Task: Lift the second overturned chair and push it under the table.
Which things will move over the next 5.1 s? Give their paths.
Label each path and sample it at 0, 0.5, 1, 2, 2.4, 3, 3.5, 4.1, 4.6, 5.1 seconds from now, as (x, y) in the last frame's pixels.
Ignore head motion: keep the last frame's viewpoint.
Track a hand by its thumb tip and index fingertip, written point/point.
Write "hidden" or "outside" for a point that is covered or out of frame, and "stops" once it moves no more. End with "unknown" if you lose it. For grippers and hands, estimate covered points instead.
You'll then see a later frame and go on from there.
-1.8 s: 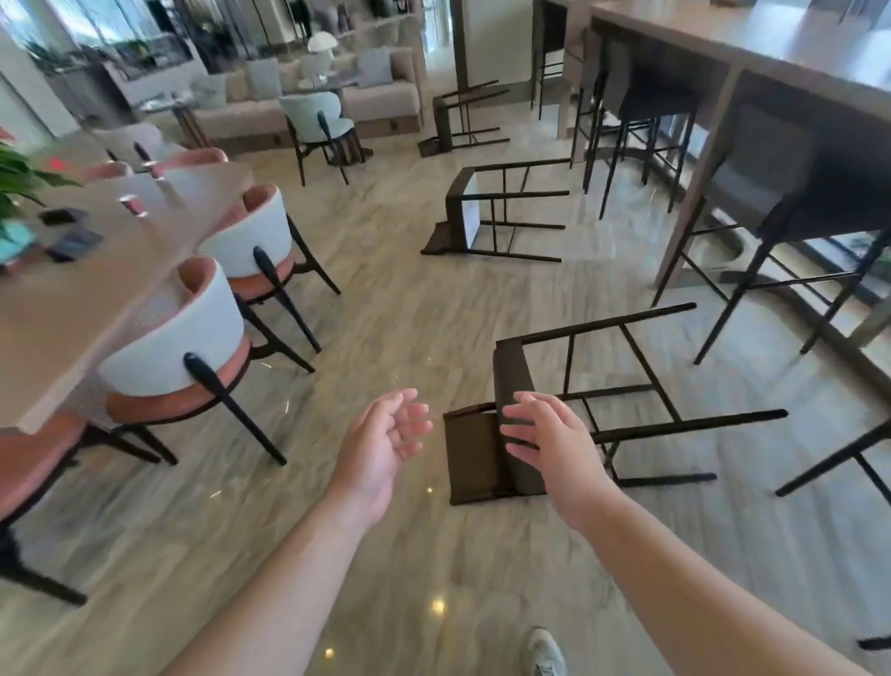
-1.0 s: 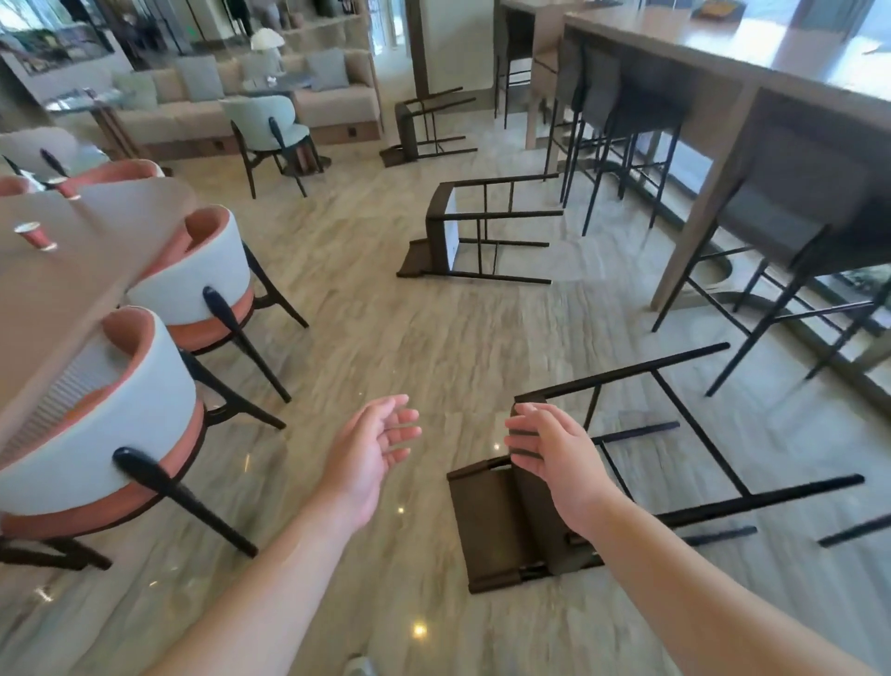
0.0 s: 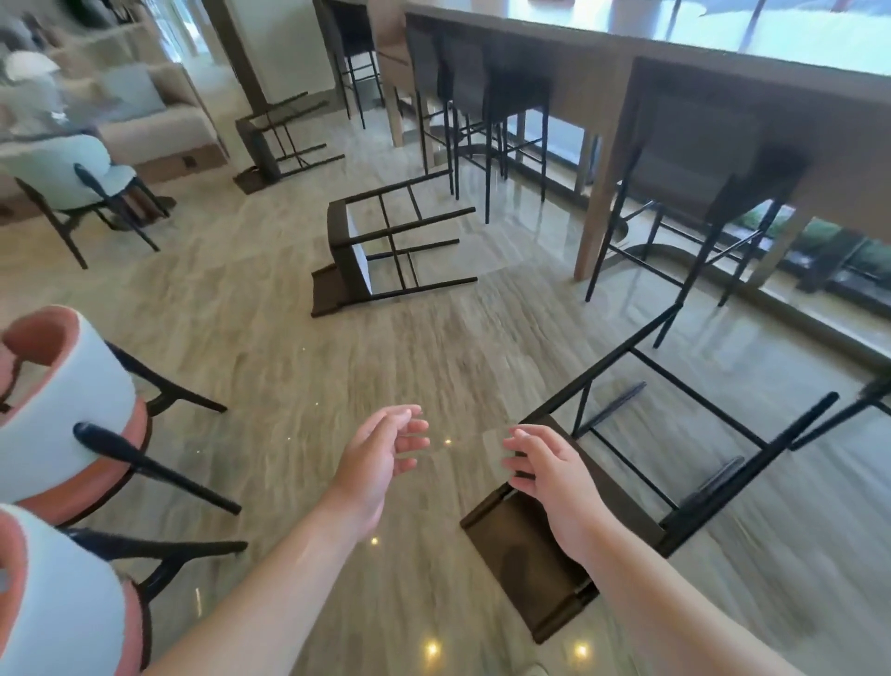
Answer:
brown bar chair with black legs: (620, 495) (620, 495) (620, 495) (583, 508) (575, 509) (578, 510) (586, 498) (663, 410) (728, 345) (785, 295)
left hand: (402, 419)/(421, 416) (469, 414)/(480, 414) (498, 452)/(505, 454) (500, 577)/(514, 555) (484, 558)/(510, 546) (485, 559)/(512, 552) (491, 542)/(522, 539) (542, 445)/(588, 450) (613, 357)/(671, 358) (721, 297)/(762, 260)
right hand: (516, 435)/(503, 432) (545, 449)/(542, 443) (537, 492)/(534, 488) (513, 575)/(526, 564) (504, 593)/(516, 564) (510, 601)/(521, 562) (525, 592)/(529, 551) (604, 507)/(601, 465) (701, 412)/(693, 385) (773, 327)/(781, 291)

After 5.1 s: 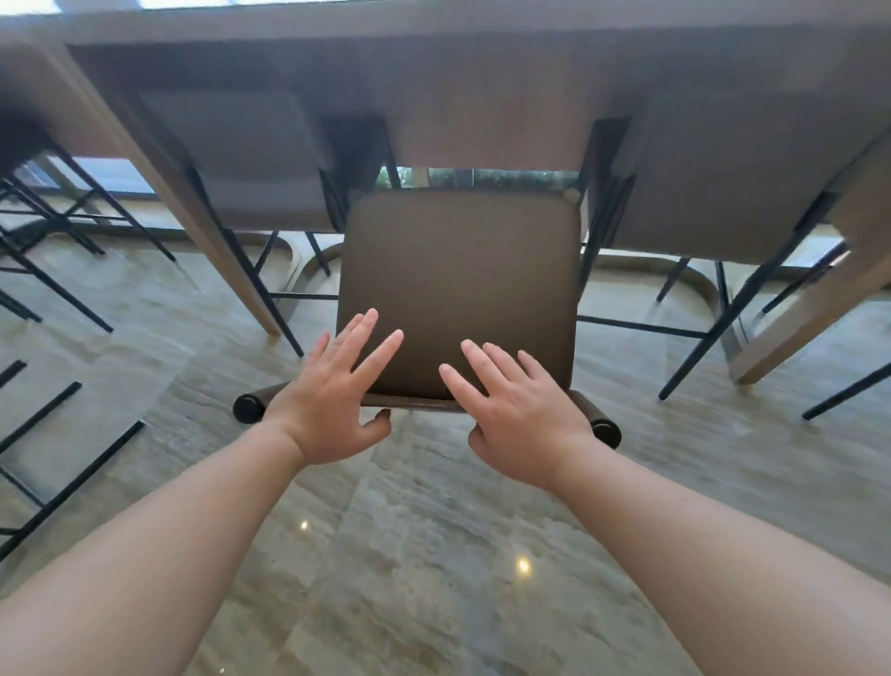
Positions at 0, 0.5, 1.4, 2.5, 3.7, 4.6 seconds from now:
brown bar chair with black legs: (457, 314) (451, 273) (436, 181) (465, 140) (481, 133) (456, 129)
left hand: (388, 416)/(398, 331) (402, 370)/(401, 285) (423, 211)/(429, 138) (434, 157)/(434, 102) (434, 147)/(444, 108) (403, 139)/(420, 81)
right hand: (476, 424)/(449, 363) (480, 380)/(457, 324) (479, 197)/(476, 142) (471, 148)/(470, 103) (537, 152)/(525, 116) (506, 152)/(503, 123)

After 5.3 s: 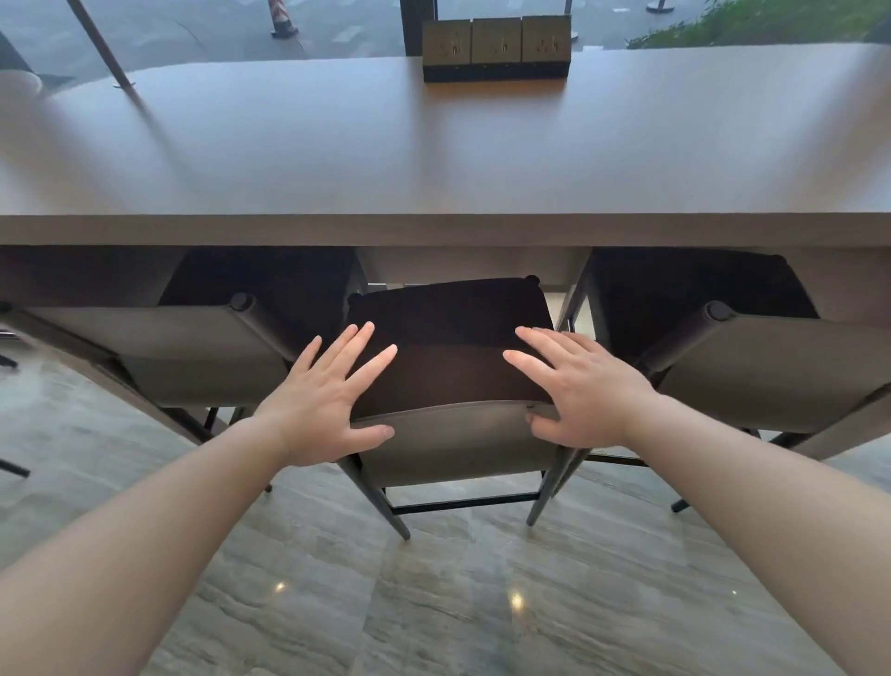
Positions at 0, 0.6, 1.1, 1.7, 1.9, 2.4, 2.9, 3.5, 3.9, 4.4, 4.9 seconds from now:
brown bar chair with black legs: (452, 394) (472, 376) (508, 352) (486, 344) (477, 346) (456, 340) (463, 335) (484, 329) (485, 327) (474, 336) (475, 332)
left hand: (390, 424)/(389, 341) (405, 403)/(404, 330) (442, 374)/(457, 315) (406, 362)/(433, 310) (408, 359)/(434, 296) (388, 360)/(404, 296) (405, 351)/(422, 285) (421, 339)/(442, 275) (408, 343)/(437, 284) (402, 365)/(430, 298) (407, 361)/(428, 290)
right hand: (531, 415)/(509, 350) (535, 391)/(513, 326) (573, 382)/(557, 319) (534, 375)/(519, 317) (533, 377)/(520, 321) (519, 349)/(499, 303) (531, 343)/(510, 294) (547, 341)/(527, 282) (533, 343)/(512, 285) (531, 350)/(512, 296) (533, 341)/(512, 290)

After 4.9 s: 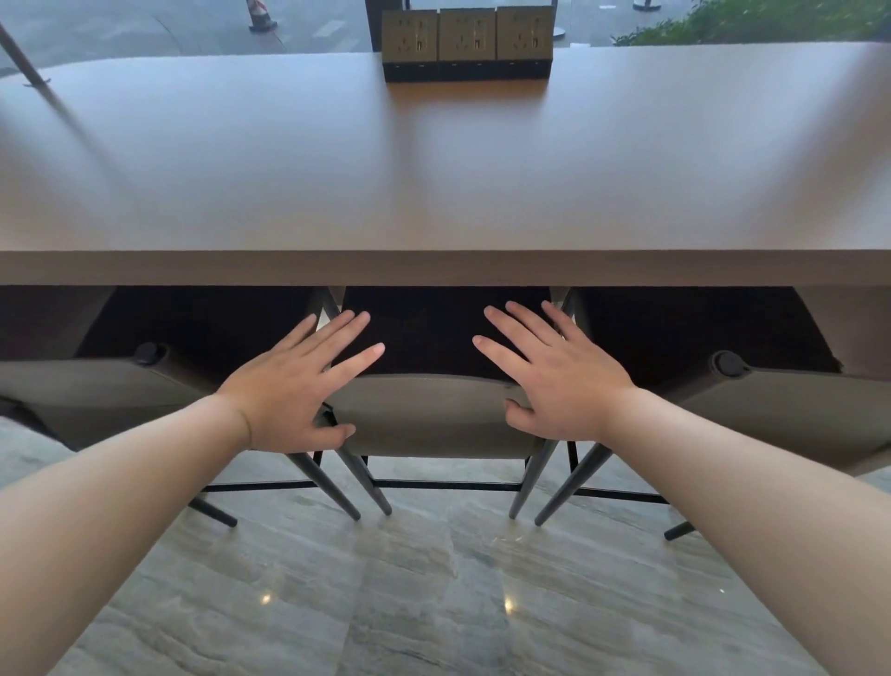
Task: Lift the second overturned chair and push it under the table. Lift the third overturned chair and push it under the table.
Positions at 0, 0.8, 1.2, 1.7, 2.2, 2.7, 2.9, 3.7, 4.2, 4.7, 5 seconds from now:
left hand: (354, 426)/(379, 339) (361, 399)/(387, 320) (373, 424)/(400, 339) (106, 544)/(96, 407) unknown
right hand: (507, 400)/(482, 336) (506, 375)/(480, 316) (493, 413)/(456, 350) (324, 464)/(240, 365) unknown

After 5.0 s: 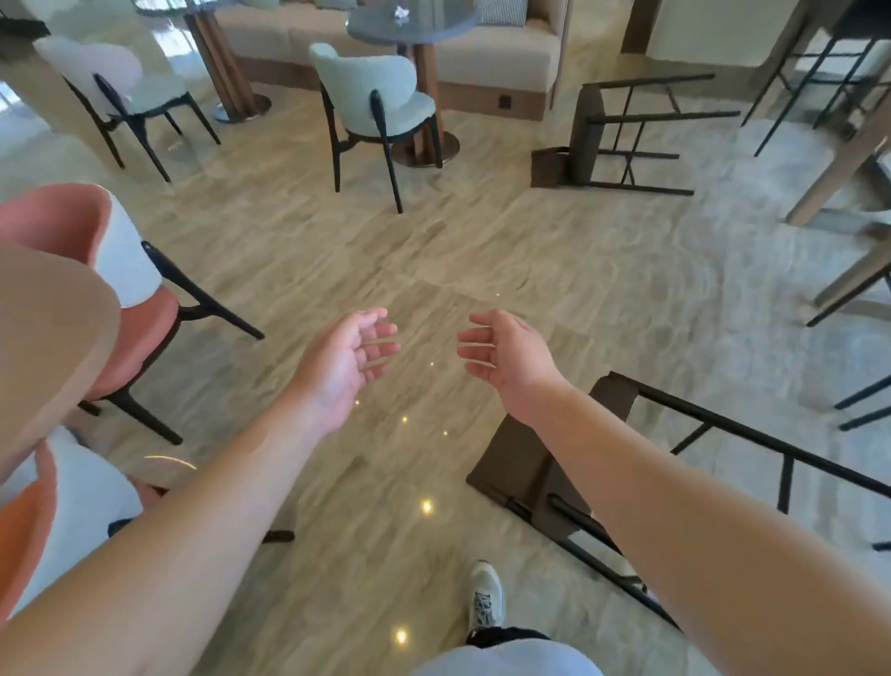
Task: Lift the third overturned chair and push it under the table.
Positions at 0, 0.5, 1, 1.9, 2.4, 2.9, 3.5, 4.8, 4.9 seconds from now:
brown bar chair with black legs: (599, 488) (599, 488) (599, 488) (599, 488) (599, 488) (599, 488) (599, 488) (574, 481) (575, 481)
left hand: (371, 319)/(389, 314) (379, 201)/(393, 197) (349, 127)/(361, 125) (529, 103)/(539, 108) (627, 142)/(635, 150) (657, 203)/(661, 213) (598, 340)/(599, 350) (497, 430)/(517, 444) (497, 428)/(509, 444)
right hand: (479, 320)/(470, 321) (467, 214)/(458, 217) (411, 151)/(410, 154) (562, 143)/(562, 143) (635, 192)/(636, 191) (630, 232)/(632, 235) (569, 371)/(571, 370) (492, 448)/(512, 461) (490, 446)/(510, 459)

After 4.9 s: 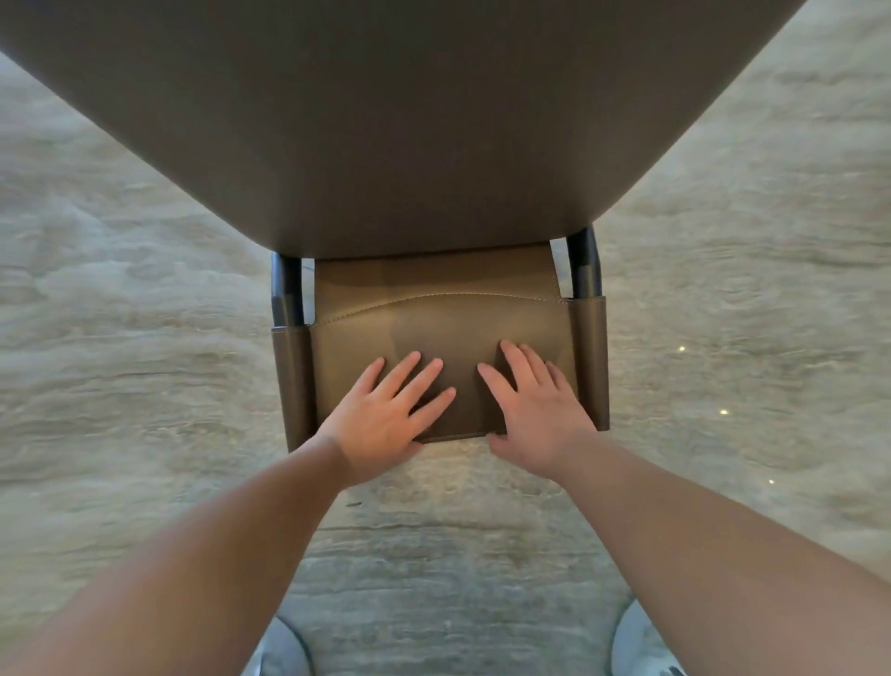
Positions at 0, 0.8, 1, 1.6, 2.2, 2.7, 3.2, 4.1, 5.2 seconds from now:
brown bar chair with black legs: (429, 195) (429, 193) (428, 190) (415, 134) outside hidden hidden hidden hidden
left hand: (424, 448)/(449, 385) (406, 438)/(431, 364) (399, 440)/(429, 366) (380, 436)/(426, 349) unknown
right hand: (487, 431)/(482, 361) (487, 436)/(479, 362) (492, 433)/(476, 358) (511, 427)/(459, 351) unknown

